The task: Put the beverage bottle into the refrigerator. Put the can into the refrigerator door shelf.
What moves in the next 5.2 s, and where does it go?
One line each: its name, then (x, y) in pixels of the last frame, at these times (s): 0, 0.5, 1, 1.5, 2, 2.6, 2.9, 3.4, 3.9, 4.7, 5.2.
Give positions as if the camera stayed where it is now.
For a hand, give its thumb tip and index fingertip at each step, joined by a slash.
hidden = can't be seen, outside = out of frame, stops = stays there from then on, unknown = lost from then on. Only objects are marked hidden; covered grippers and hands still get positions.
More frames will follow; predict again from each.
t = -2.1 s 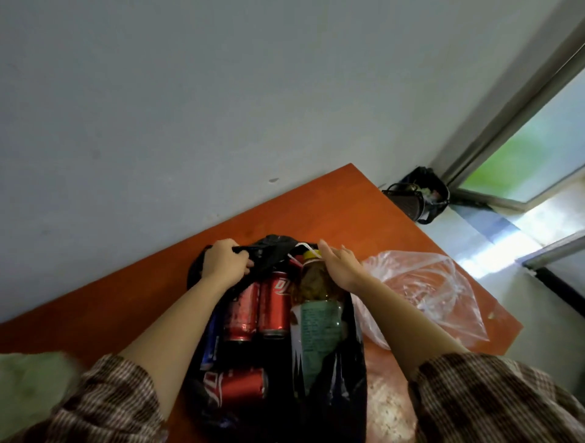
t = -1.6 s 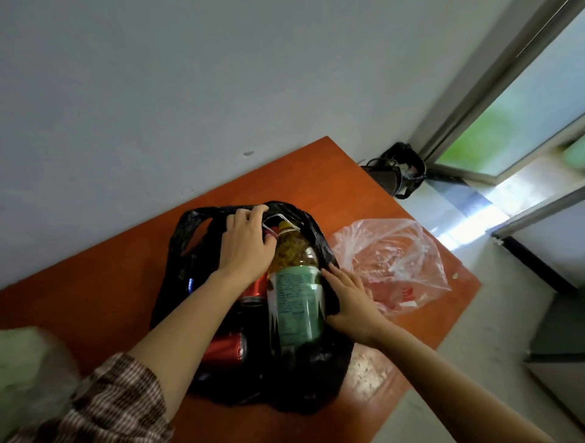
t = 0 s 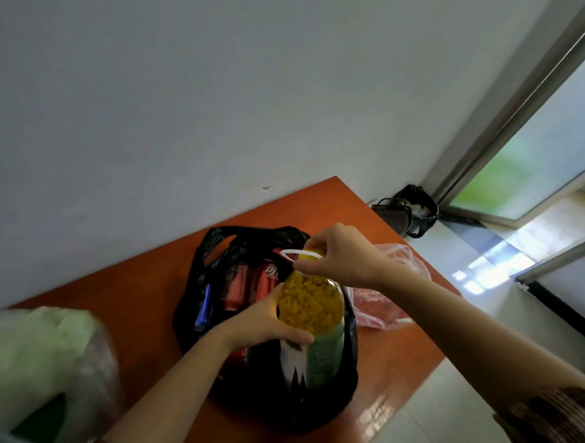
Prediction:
large yellow-capped beverage bottle: (312, 324) (354, 403) outside hidden hidden hidden hidden hidden hidden hidden hidden
left hand: (315, 337)/(308, 284) (381, 426)/(387, 378) outside/(400, 341) unknown
right hand: (292, 264)/(313, 266) (336, 344)/(386, 348) (459, 398)/(502, 396) unknown

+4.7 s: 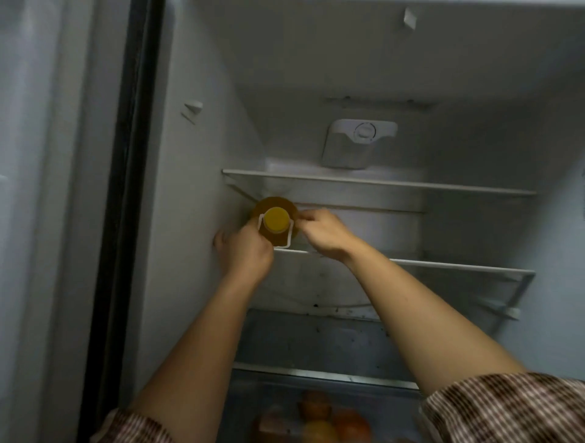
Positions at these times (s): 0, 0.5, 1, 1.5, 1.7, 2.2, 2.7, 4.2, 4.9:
left hand: (257, 234)/(263, 223) (259, 304)/(255, 275) unknown
right hand: (296, 222)/(287, 228) (323, 303)/(319, 272) unknown

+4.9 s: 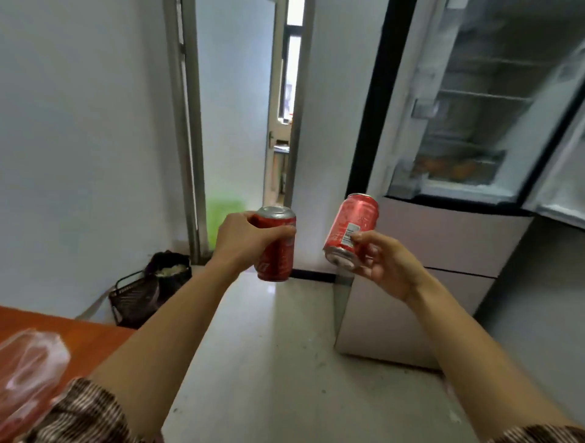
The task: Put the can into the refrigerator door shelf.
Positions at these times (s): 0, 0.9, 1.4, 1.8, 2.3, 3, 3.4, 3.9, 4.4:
red cola can: (275, 244) (435, 139) (420, 156) (414, 165) (409, 174) (402, 176) stops
red cola can: (351, 230) (460, 143) (427, 154) (423, 165) (418, 169) stops
left hand: (294, 230)/(274, 218) (452, 142)/(433, 123) (432, 158)/(415, 149) (426, 164)/(409, 156) (421, 164)/(407, 155) (310, 180)/(291, 169) (64, 338)/(8, 343) outside outside
right hand: (349, 240)/(346, 236) (452, 145)/(465, 136) (428, 165)/(422, 150) (422, 172)/(416, 161) (420, 168)/(414, 158) (340, 172)/(335, 157) (145, 303)/(133, 265) outside outside

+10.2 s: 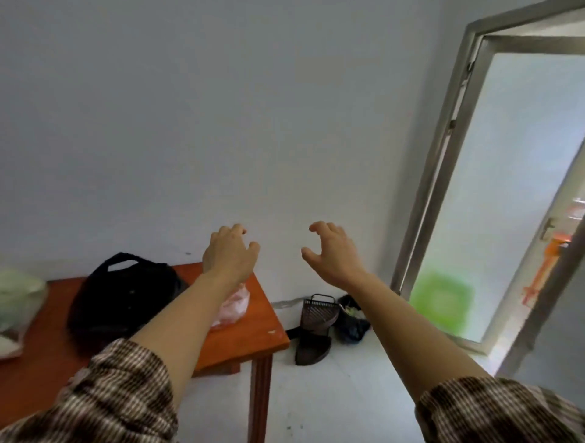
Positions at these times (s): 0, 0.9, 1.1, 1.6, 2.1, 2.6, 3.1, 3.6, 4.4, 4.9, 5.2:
red cola can: hidden hidden hidden (167, 281) (170, 281) (168, 273) (195, 246) (326, 329) hidden hidden hidden
black plastic bag: (123, 300) (123, 300) (123, 300) (135, 302) (147, 307) (146, 315) (139, 302) stops
left hand: (252, 239)/(243, 228) (145, 259)/(141, 251) (138, 271)/(139, 262) (138, 289)/(154, 279) (158, 289)/(171, 279) (154, 290)/(166, 281) (185, 254)/(193, 250) (310, 315)/(323, 290) unknown
right hand: (303, 245)/(310, 225) (169, 264)/(176, 259) (160, 269)/(166, 267) (170, 288)/(178, 277) (165, 292)/(180, 280) (158, 273)/(175, 274) (189, 246)/(205, 244) (324, 319)/(358, 328) unknown

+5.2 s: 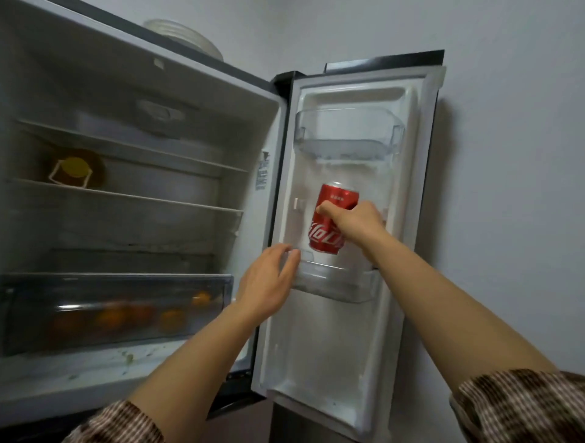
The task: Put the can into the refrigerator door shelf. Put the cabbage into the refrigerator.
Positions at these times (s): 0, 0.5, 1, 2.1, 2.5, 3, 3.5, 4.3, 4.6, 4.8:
red cola can: (332, 218) (316, 246) (314, 250) hidden hidden hidden hidden hidden hidden hidden
left hand: (298, 250)/(296, 248) (295, 249)/(298, 256) (266, 248)/(258, 242) unknown
right hand: (318, 206)/(328, 216) (301, 243)/(311, 241) (299, 215)/(313, 203) unknown

